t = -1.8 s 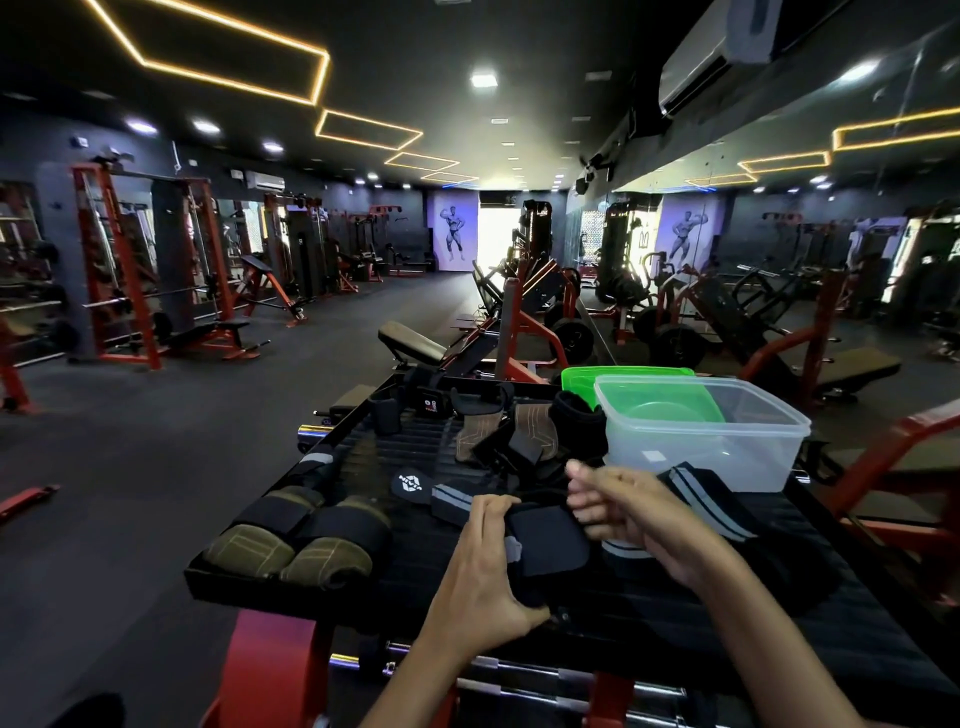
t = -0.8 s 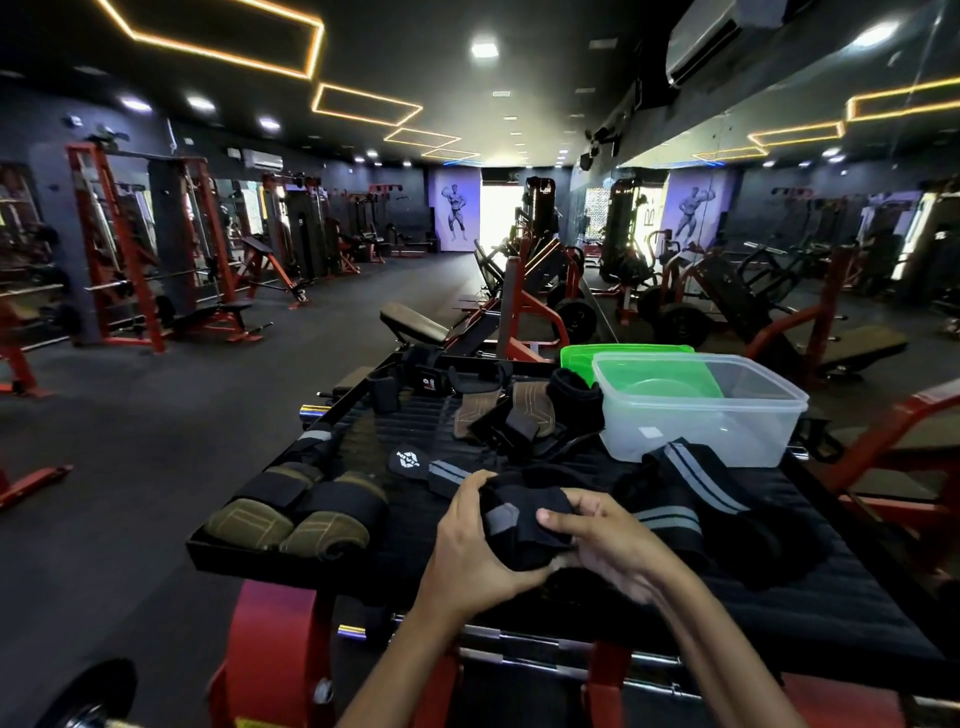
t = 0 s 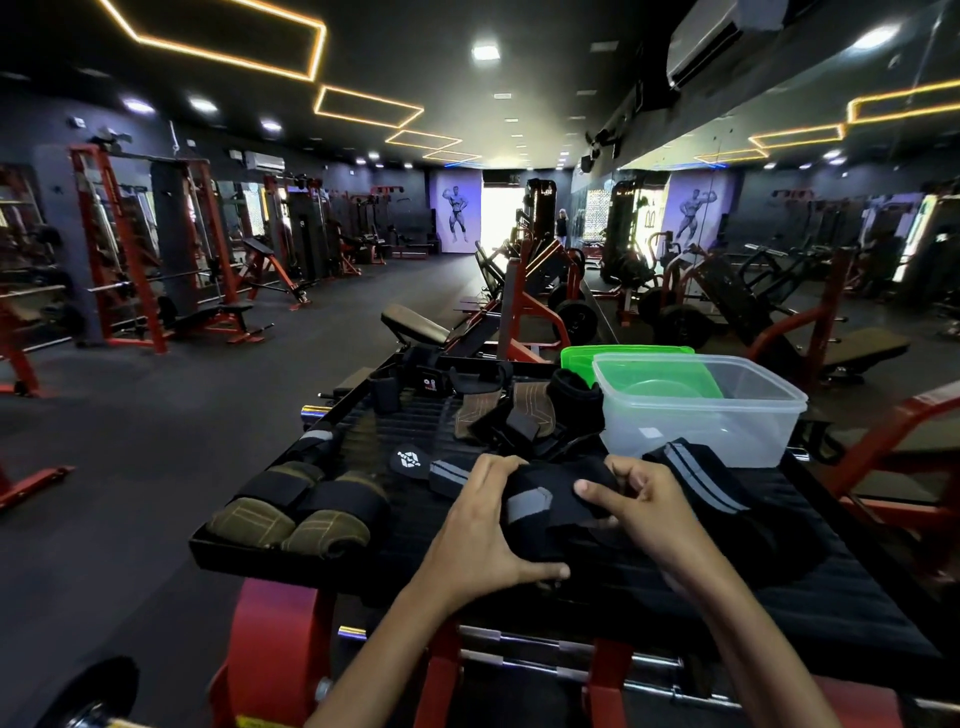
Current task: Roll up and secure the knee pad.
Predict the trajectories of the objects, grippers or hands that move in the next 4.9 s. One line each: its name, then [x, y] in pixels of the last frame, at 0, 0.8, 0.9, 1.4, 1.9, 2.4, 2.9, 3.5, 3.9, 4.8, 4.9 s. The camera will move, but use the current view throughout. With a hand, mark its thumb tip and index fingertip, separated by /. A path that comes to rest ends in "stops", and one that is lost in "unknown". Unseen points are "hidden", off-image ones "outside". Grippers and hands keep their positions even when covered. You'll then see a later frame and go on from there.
black knee wrap with grey stripes: [543, 510] [548, 506] [555, 508] [545, 527] [541, 522] [544, 518] [516, 497] [347, 426] [330, 448] [343, 450] [343, 450]
black knee wrap with grey stripes: [453, 477] [453, 477] [453, 477] [453, 477] [453, 477] [453, 477] [453, 477] [453, 477] [453, 477] [475, 480] [479, 480]
left hand: [576, 569]/[533, 459] [576, 570]/[544, 451] [565, 557]/[547, 453] [582, 581]/[545, 473] [540, 513]/[546, 504] [564, 512]/[542, 482] [537, 517]/[518, 478] [356, 439]/[342, 402] [298, 444]/[308, 412] [403, 464]/[416, 437] [439, 477]/[453, 439]
right hand: [576, 485]/[583, 498] [539, 506]/[533, 489] [537, 505]/[537, 500] [536, 529]/[553, 521] [541, 536]/[554, 504] [537, 547]/[548, 495] [525, 474]/[539, 460] [339, 415]/[356, 399] [332, 442]/[348, 430] [487, 524]/[488, 452] [516, 525]/[509, 446]

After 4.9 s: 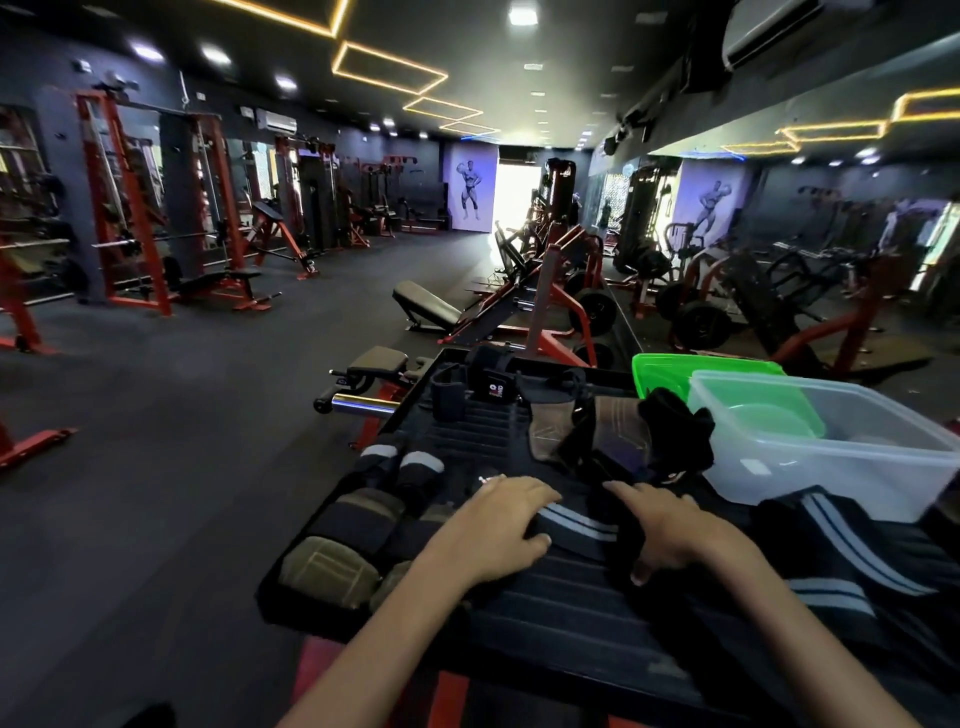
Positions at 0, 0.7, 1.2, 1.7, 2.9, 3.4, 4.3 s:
black knee wrap with grey stripes: [600, 533] [676, 540] [739, 565] [679, 502] [650, 593] [624, 577] [623, 584]
left hand: [550, 525]/[561, 475] [552, 491]/[579, 428] [716, 573]/[726, 516] [693, 525]/[677, 513] [611, 562]/[625, 525] [653, 624]/[636, 634] [679, 654]/[662, 663]
right hand: [633, 583]/[611, 481] [802, 638]/[787, 598] [777, 587]/[783, 572] [794, 603]/[780, 528] [686, 635]/[686, 638] [672, 664]/[678, 653] [676, 672]/[668, 685]

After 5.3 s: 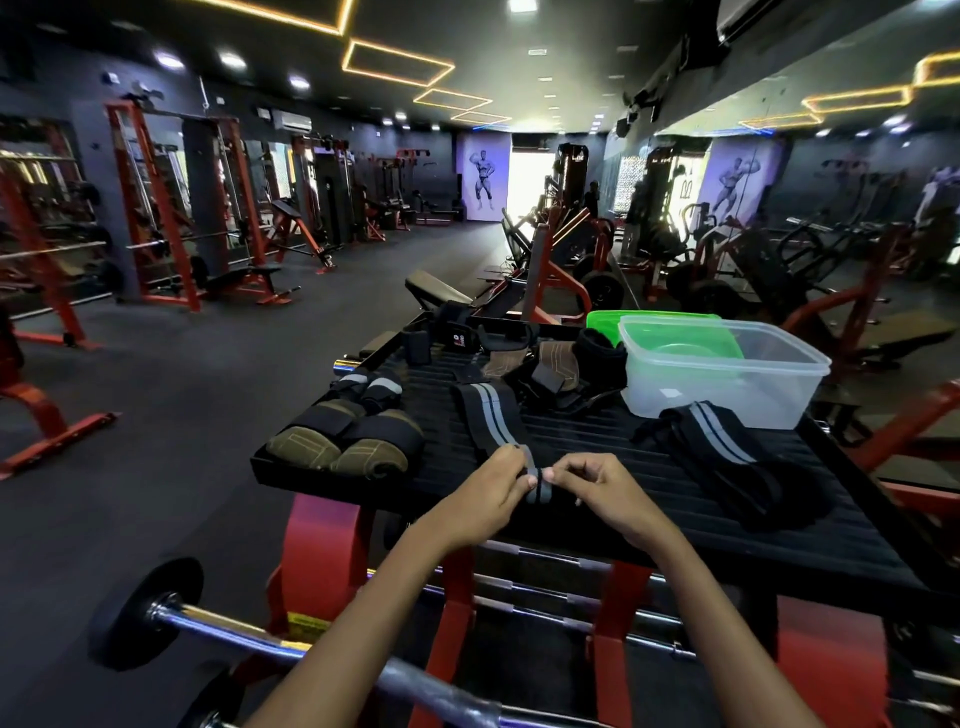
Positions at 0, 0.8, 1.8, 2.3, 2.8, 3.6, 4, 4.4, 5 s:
black knee wrap with grey stripes: [502, 435] [506, 419] [500, 412] [494, 417] [495, 428] [497, 444] stops
left hand: [535, 473]/[527, 486] [527, 450]/[518, 449] [522, 446]/[503, 448] [514, 459]/[490, 464] [511, 471]/[486, 471] [491, 412]/[480, 457] [481, 410]/[478, 467] [479, 409]/[469, 464] [486, 413]/[471, 463]
right hand: [541, 472]/[541, 489] [543, 446]/[559, 457] [521, 447]/[542, 459] [505, 457]/[533, 470] [503, 430]/[533, 470] [507, 414]/[529, 467] [508, 417]/[527, 470] [503, 412]/[518, 454] [508, 417]/[519, 462]

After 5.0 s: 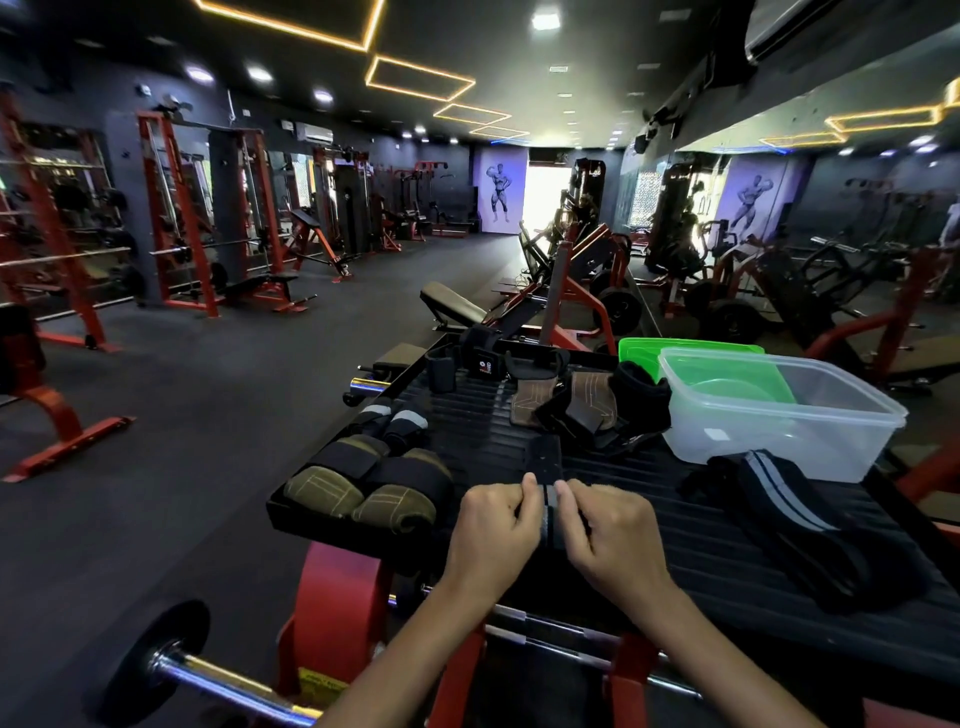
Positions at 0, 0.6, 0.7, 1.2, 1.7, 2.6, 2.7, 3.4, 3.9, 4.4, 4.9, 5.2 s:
black knee wrap with grey stripes: [549, 513] [542, 504] [538, 504] [537, 502] [535, 500] [537, 501] [547, 499] [549, 503] [540, 501] [552, 501] [557, 504] [553, 516]
left hand: [531, 470]/[516, 531] [567, 499]/[537, 479] [562, 495]/[536, 479] [519, 463]/[524, 509] [533, 473]/[518, 508] [525, 460]/[519, 504] [531, 463]/[528, 507] [528, 467]/[534, 496] [524, 461]/[525, 501] [546, 457]/[541, 498] [536, 466]/[546, 487] [547, 465]/[545, 503]
right hand: [557, 476]/[570, 531] [572, 457]/[587, 512] [573, 458]/[588, 512] [554, 477]/[555, 490] [550, 490]/[555, 520] [551, 477]/[564, 517] [560, 474]/[571, 518] [550, 476]/[560, 521] [548, 474]/[558, 504] [564, 465]/[572, 511] [572, 471]/[568, 484] [555, 488]/[569, 502]

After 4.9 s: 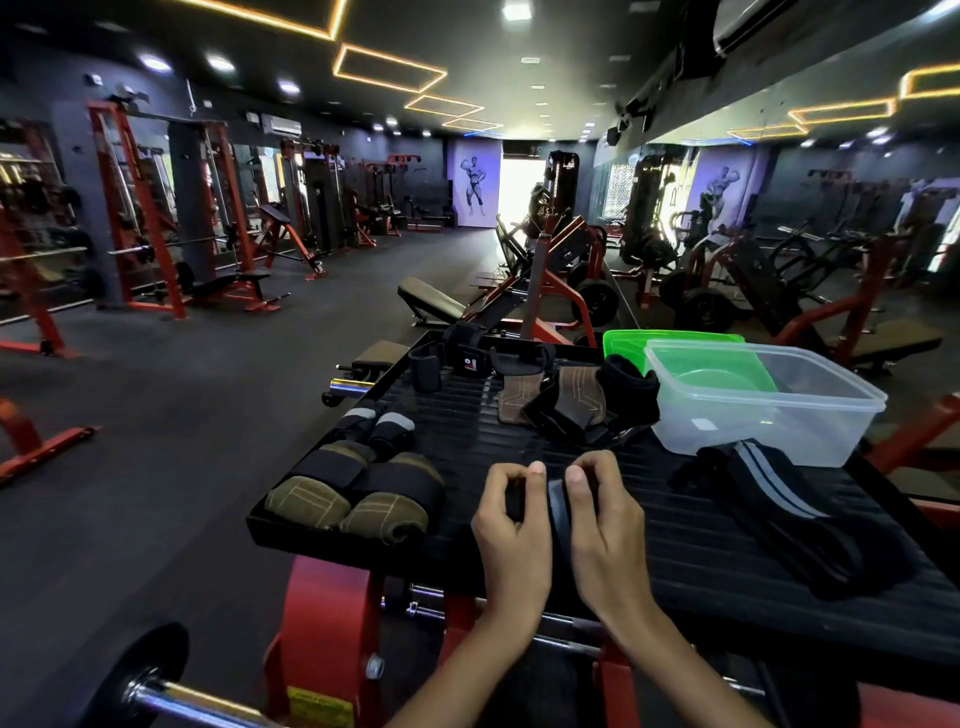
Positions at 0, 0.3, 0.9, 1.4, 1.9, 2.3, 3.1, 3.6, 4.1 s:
black knee wrap with grey stripes: [555, 507] [551, 519] [556, 514] [562, 511] [560, 513] [567, 528] [560, 534] [563, 524] [561, 516]
left hand: [532, 468]/[542, 489] [543, 466]/[543, 506] [539, 467]/[534, 493] [554, 463]/[538, 488] [535, 463]/[539, 485] [559, 500]/[557, 487] [534, 457]/[575, 462] [545, 478]/[555, 484] [519, 464]/[535, 481]
right hand: [571, 473]/[566, 486] [553, 491]/[567, 503] [564, 453]/[572, 498] [568, 456]/[580, 506] [571, 465]/[575, 510] [563, 470]/[552, 509] [575, 492]/[579, 515] [568, 483]/[569, 505] [579, 466]/[534, 493]

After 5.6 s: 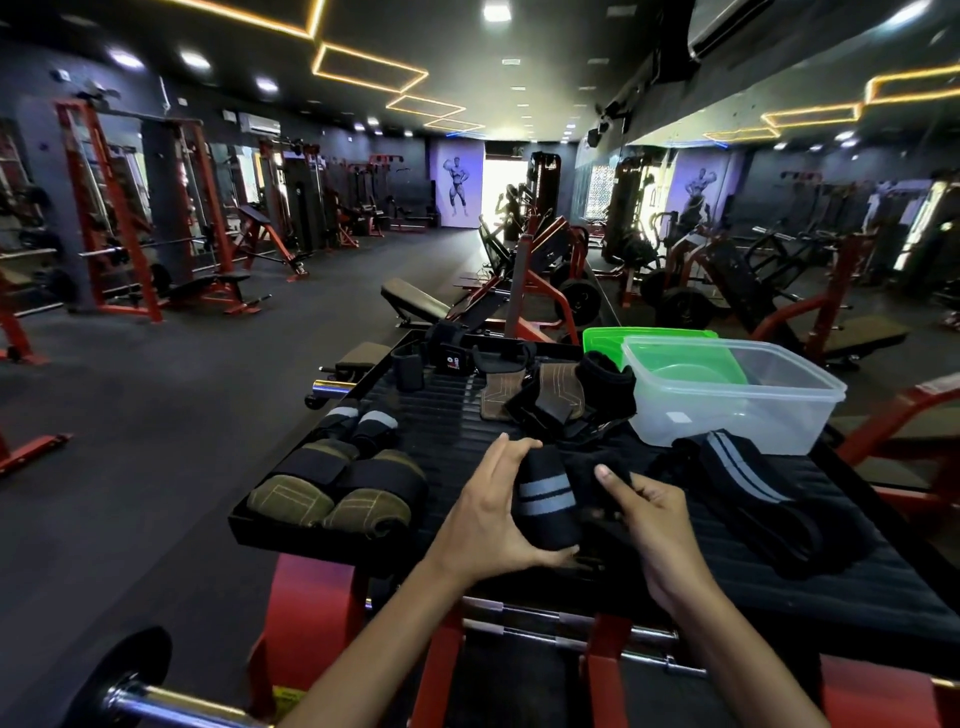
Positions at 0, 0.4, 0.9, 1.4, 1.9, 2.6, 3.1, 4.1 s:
black knee wrap with grey stripes: [547, 497] [556, 512] [565, 513] [544, 494] [558, 496] [534, 493] [519, 474] [526, 479]
left hand: [577, 546]/[544, 446] [572, 558]/[551, 456] [585, 555]/[555, 456] [563, 522]/[535, 453] [586, 547]/[551, 448] [538, 471]/[550, 484] [522, 457]/[525, 462] [543, 506]/[527, 457]
right hand: [594, 471]/[580, 482] [571, 486]/[601, 530] [578, 496]/[591, 521] [535, 518]/[536, 494] [538, 525]/[561, 457] [554, 481]/[520, 469] [527, 475]/[517, 473] [541, 468]/[529, 493]

